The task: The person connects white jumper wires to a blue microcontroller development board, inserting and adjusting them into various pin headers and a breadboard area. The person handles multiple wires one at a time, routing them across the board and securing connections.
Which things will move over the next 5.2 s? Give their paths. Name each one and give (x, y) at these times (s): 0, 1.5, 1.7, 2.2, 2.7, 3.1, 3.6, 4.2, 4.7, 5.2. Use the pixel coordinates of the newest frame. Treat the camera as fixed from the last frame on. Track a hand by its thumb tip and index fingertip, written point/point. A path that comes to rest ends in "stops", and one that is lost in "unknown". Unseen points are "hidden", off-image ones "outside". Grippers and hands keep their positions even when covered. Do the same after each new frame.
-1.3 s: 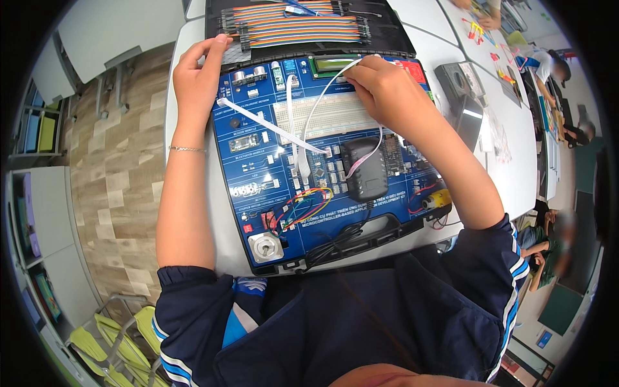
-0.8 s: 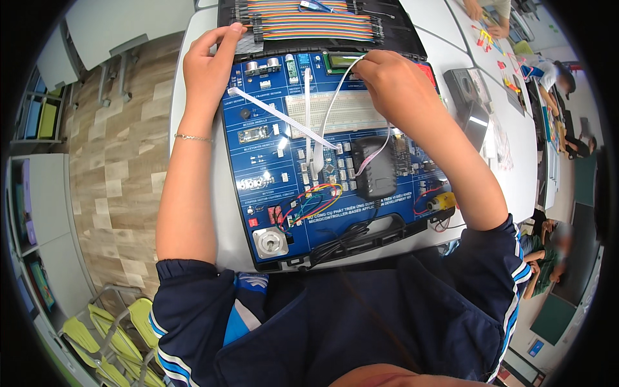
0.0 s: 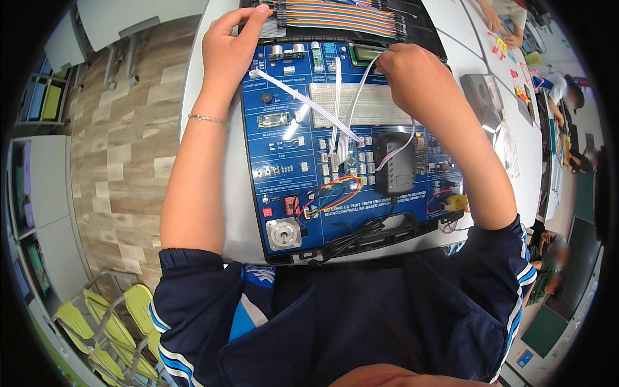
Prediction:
right hand: (393, 67)/(385, 65) (439, 80)/(428, 69) (507, 111)/(498, 103) (469, 111)/(468, 106) (451, 110)/(448, 110) (451, 113)/(448, 113) (455, 110)/(455, 105) (424, 165)/(424, 157) (363, 168)/(358, 163) (329, 164)/(334, 160)

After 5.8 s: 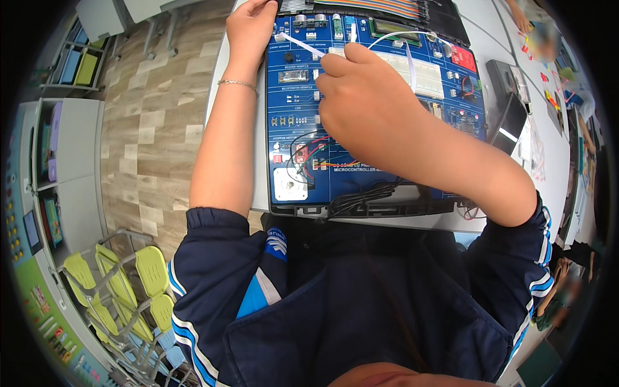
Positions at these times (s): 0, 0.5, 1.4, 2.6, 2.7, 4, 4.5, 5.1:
white ribbon jumper cable: (309, 48) (309, 48) (345, 64) (348, 69) (351, 63) (370, 49) (379, 52) (380, 48)
left hand: (271, 3)/outside (271, 4)/outside (278, 7)/outside (272, 11)/(265, 9) (272, 10)/(266, 8) (271, 4)/outside stops
right hand: (345, 121)/(346, 121) (343, 125)/(346, 123) (292, 32)/(291, 26) (279, 28)/(279, 24) (285, 25)/(286, 22) (387, 100)/(392, 102) stops

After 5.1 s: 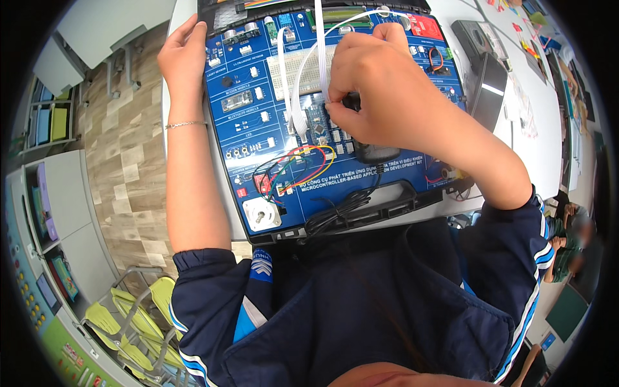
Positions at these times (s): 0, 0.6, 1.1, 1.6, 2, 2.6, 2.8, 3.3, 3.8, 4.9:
white ribbon jumper cable: (320, 44) (329, 45) (344, 33) (439, 25) (467, 54) (424, 92) (387, 112) (348, 88) hidden hidden
left hand: (203, 23)/(196, 17) (200, 24)/(195, 17) (202, 24)/(196, 17) (269, 16)/(267, 8) (357, 106)/(347, 87) (344, 126)/(336, 102) (374, 135)/(374, 100) (264, 62)/(265, 40) (241, 123)/(223, 72) (244, 135)/(235, 67)
right hand: (343, 102)/(347, 102) (344, 102)/(352, 105) (344, 88)/(348, 87) (394, 62)/(378, 57) (445, 76)/(407, 45) (434, 117)/(453, 112) (399, 131)/(421, 91) (380, 95)/(365, 75) (365, 102)/(370, 100) (365, 116)/(371, 110)

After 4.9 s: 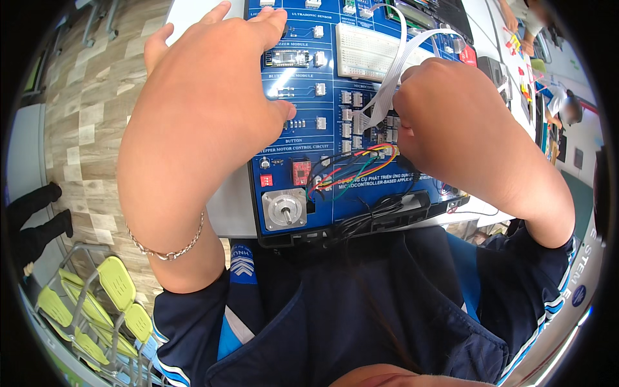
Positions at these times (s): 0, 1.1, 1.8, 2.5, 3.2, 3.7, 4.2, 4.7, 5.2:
white ribbon jumper cable: hidden hidden (444, 127) (426, 95) (424, 56) (419, 79) (417, 85) (420, 84) (422, 83)
left hand: (261, 103)/(279, 17) (255, 103)/(278, 20) (247, 122)/(252, 28) (232, 129)/(244, 27) (237, 129)/(246, 26) (232, 135)/(247, 26) (231, 136)/(248, 26) unknown
right hand: (411, 120)/(417, 115) (408, 105)/(406, 101) (486, 152)/(485, 123) (461, 65)/(462, 56) (457, 24)/(457, 14) (456, 60)/(455, 55) (450, 61)/(446, 55) stops

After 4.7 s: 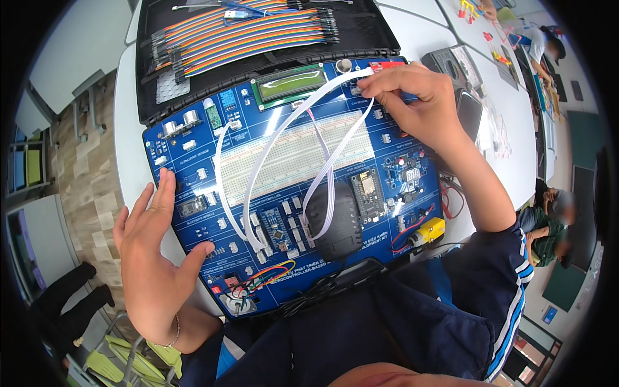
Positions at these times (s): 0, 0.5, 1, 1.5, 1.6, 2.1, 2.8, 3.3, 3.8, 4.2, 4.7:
white jumper cable with connectors: hidden hidden hidden hidden hidden hidden hidden hidden hidden (418, 127) (488, 189)
thin white jumper cable: hidden hidden hidden hidden hidden hidden hidden (469, 132) (474, 140) (488, 142) (488, 142)
right hand: (375, 92)/(367, 88) (375, 90)/(365, 90) (370, 94)/(362, 92) (377, 106)/(360, 91) (399, 112)/(383, 94) (502, 170)/(512, 162) (417, 92)/(422, 87) (457, 69)/(452, 67) (464, 94)/(464, 87) (418, 135)/(418, 122) (485, 192)/(480, 181)

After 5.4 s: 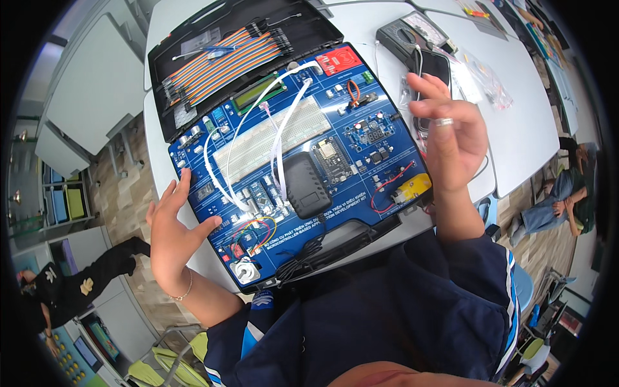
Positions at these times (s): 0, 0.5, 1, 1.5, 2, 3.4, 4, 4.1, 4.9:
white jumper cable with connectors: (445, 122) (475, 98) (534, 101) (510, 102) (509, 108) (482, 81) (420, 100) (416, 94) (373, 48)
right hand: (431, 125)/(432, 108) (468, 113)/(481, 91) (524, 106)/(542, 91) (502, 96)/(498, 73) (503, 101)/(495, 75) (467, 79)/(459, 62) (385, 109)/(378, 98) (378, 112)/(372, 103) (354, 79)/(345, 72)

